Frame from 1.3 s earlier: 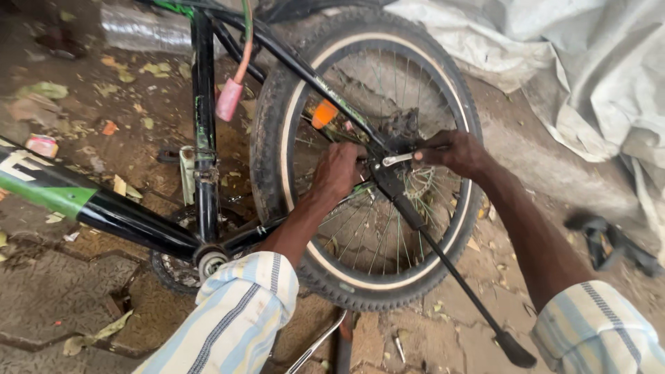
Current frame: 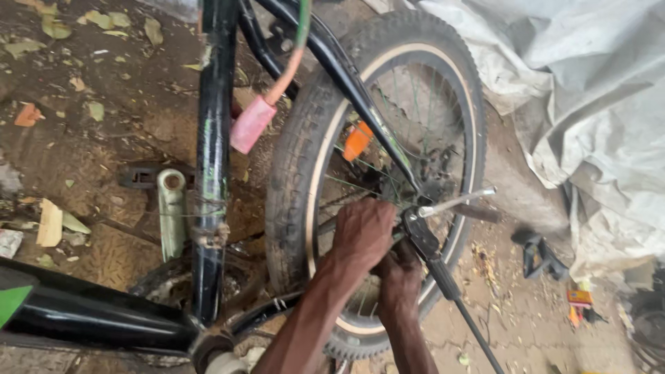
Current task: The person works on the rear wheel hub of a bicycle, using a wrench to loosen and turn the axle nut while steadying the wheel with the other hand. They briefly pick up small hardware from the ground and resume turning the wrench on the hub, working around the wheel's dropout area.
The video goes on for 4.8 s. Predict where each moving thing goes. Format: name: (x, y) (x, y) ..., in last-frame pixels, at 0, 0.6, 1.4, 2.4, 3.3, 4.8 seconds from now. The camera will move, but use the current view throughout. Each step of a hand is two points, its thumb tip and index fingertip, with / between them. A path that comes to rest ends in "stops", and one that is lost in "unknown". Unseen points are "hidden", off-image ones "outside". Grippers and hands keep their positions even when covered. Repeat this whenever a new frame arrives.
left hand: (382, 219)/(380, 226) (392, 212)/(398, 216) (388, 198)/(391, 198) (419, 202)/(404, 215) (401, 190)/(383, 209) (416, 207)/(398, 208)
right hand: (380, 248)/(383, 236) (382, 238)/(383, 249) (382, 247)/(388, 246) (405, 247)/(405, 238) (383, 236)/(391, 228) (358, 349)/(361, 336)

